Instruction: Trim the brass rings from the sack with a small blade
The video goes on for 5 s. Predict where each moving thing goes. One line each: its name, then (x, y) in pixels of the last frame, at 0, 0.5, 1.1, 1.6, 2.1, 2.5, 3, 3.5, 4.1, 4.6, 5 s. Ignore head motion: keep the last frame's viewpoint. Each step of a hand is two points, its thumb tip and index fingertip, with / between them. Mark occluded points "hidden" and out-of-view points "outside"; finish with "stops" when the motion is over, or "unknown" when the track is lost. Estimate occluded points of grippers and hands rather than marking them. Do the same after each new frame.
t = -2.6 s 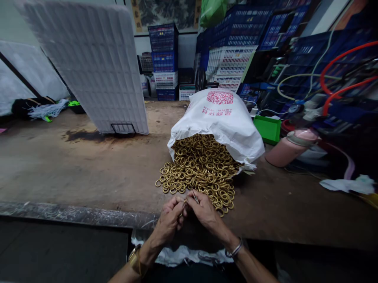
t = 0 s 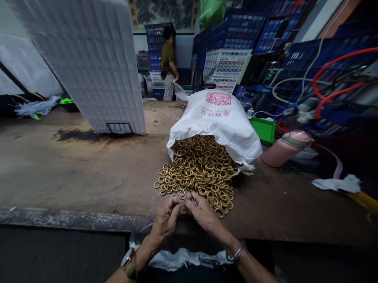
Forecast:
small dark blade: (194, 201) (191, 198) (183, 209) (181, 191) (180, 189) (184, 192) (191, 198) (190, 192) (191, 198) (192, 196) (190, 201)
handful of brass rings: hidden hidden hidden (166, 227) (165, 220) hidden hidden hidden hidden hidden (171, 218)
brass ring: (183, 203) (182, 208) (178, 211) (172, 212) hidden hidden hidden hidden hidden hidden hidden
left hand: (183, 208)/(185, 206) (181, 205)/(182, 216) (180, 206)/(177, 214) (171, 206)/(174, 214) (172, 207)/(169, 207) (176, 197)/(175, 195) (176, 195)/(176, 199) (179, 199)/(180, 202) (182, 201)/(180, 205) (180, 200)/(179, 204) (176, 199)/(175, 203)
right hand: (185, 199)/(187, 206) (183, 201)/(185, 210) (193, 217)/(185, 212) (186, 196)/(185, 191) (186, 196)/(184, 187) (190, 197)/(184, 193) (183, 196)/(183, 199) (183, 192)/(184, 202) (184, 194)/(184, 202) (185, 193)/(184, 200) (183, 201)/(176, 202)

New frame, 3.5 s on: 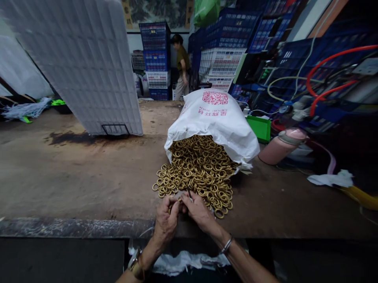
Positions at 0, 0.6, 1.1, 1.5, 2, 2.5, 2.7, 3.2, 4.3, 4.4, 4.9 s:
small dark blade: (190, 194) (191, 200) (192, 198) (190, 203) (192, 200) (193, 201) (183, 208) (178, 210) (182, 207) (182, 208) (189, 202)
brass ring: (180, 201) (181, 202) (181, 202) (179, 204) (180, 204) (181, 204) (179, 208) (174, 214) (175, 211) (177, 212) (178, 214)
left hand: (179, 202)/(180, 204) (181, 204)/(180, 207) (180, 202)/(178, 206) (175, 202)/(175, 206) (178, 205)/(177, 208) (178, 205)/(178, 212) (178, 204)/(177, 210) (173, 210)/(173, 217) (171, 207)/(172, 211) (173, 208)/(175, 214) (177, 210)/(178, 216)
right hand: (183, 194)/(184, 204) (184, 196)/(184, 204) (185, 195)/(184, 202) (182, 203)/(175, 205) (184, 197)/(182, 202) (186, 198)/(185, 207) (189, 213)/(183, 211) (190, 213)/(183, 206) (183, 210)/(181, 210) (182, 211)/(181, 210) (180, 203)/(182, 211)

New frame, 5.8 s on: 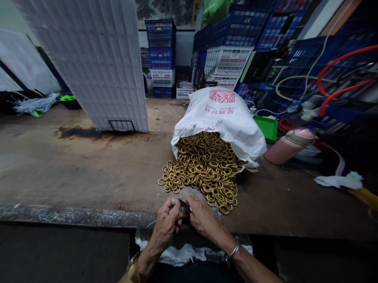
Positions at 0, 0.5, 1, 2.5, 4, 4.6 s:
small dark blade: (185, 206) (176, 186) (188, 186) (195, 194) (180, 186) (195, 195)
handful of brass rings: hidden (166, 223) (165, 215) hidden (166, 219) (171, 213)
brass ring: (181, 208) (172, 209) hidden hidden hidden hidden
brass ring: hidden hidden hidden (186, 203) (170, 211) hidden
left hand: (178, 203)/(177, 210) (169, 203)/(172, 207) (168, 198)/(169, 202) (185, 201)/(185, 210) (169, 201)/(170, 206) (183, 204)/(185, 209)
right hand: (195, 212)/(187, 207) (183, 191)/(178, 183) (183, 185)/(181, 188) (189, 196)/(189, 205) (185, 189)/(182, 188) (186, 199)/(189, 208)

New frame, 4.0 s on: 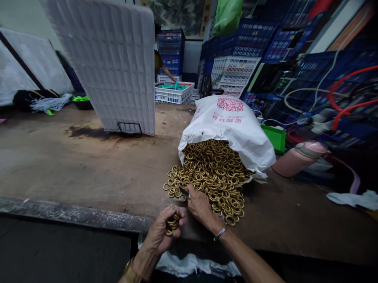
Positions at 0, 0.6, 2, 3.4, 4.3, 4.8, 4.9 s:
small dark blade: (185, 192) (202, 203) (189, 215) (186, 213) (191, 194) (207, 202) (208, 201)
handful of brass rings: (172, 226) (177, 220) hidden hidden (172, 223) hidden hidden
brass ring: hidden (190, 212) (186, 216) (183, 219) (177, 211) hidden hidden
left hand: (175, 207)/(176, 212) (190, 212)/(191, 217) (187, 210)/(184, 217) (185, 219)/(182, 227) (176, 207)/(178, 210) (191, 208)/(191, 209) (193, 209)/(192, 214)
right hand: (190, 195)/(187, 194) (192, 206)/(194, 216) (200, 223)/(192, 217) (199, 219)/(191, 213) (195, 198)/(192, 197) (197, 207)/(200, 213) (198, 207)/(200, 212)

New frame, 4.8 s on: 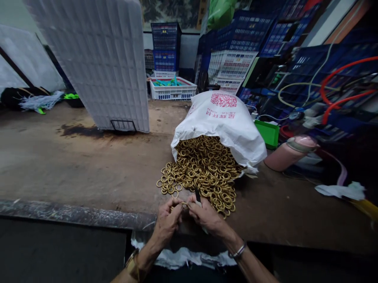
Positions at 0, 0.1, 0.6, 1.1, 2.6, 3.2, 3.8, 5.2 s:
small dark blade: (198, 197) (199, 196) (201, 199) (205, 199) (175, 187) (190, 193) (201, 205) (194, 211)
handful of brass rings: hidden hidden hidden (189, 228) (163, 232) (169, 260) hidden hidden
brass ring: (184, 205) (185, 206) (191, 208) (195, 210) (170, 215) hidden hidden hidden
left hand: (182, 204)/(183, 205) (184, 205)/(183, 209) (191, 207)/(190, 211) (197, 209)/(195, 217) (169, 210)/(169, 215) (177, 238)/(179, 244) (178, 237)/(179, 240) (183, 214)/(181, 221)
right hand: (188, 203)/(191, 209) (188, 202)/(191, 208) (192, 201)/(195, 209) (196, 202)/(196, 211) (184, 191)/(182, 186) (187, 193)/(187, 196) (192, 212)/(190, 214) (192, 215)/(188, 218)

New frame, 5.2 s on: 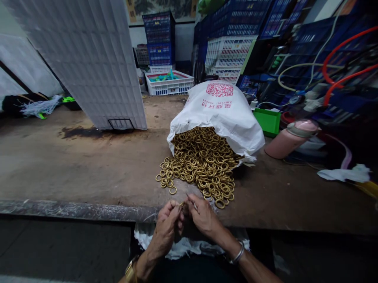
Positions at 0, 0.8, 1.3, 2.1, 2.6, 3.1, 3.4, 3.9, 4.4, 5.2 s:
small dark blade: (192, 202) (182, 196) (175, 186) (196, 190) (193, 193) (180, 205) (181, 195) (167, 182) (190, 191) (192, 193)
brass ring: (182, 206) (179, 213) (164, 215) hidden hidden hidden hidden (157, 221) hidden hidden
brass ring: (172, 190) (172, 190) (176, 194) (183, 200) (181, 203) (174, 207) (175, 210) (162, 209) hidden hidden
brass ring: hidden hidden hidden hidden hidden hidden hidden hidden (180, 192) (182, 201)
left hand: (180, 204)/(179, 212) (175, 214)/(175, 221) (164, 205)/(167, 206) (184, 205)/(185, 207) (177, 201)/(178, 211) (173, 199)/(173, 207) (172, 208)/(173, 218) (161, 205)/(165, 204) (170, 195)/(171, 195) (181, 199)/(180, 205)
right hand: (190, 205)/(186, 208) (191, 202)/(185, 197) (178, 191)/(176, 187) (184, 196)/(184, 200) (186, 198)/(184, 203) (188, 212)/(180, 208) (189, 202)/(183, 198) (172, 185)/(171, 184) (183, 189)/(184, 196) (183, 194)/(187, 199)

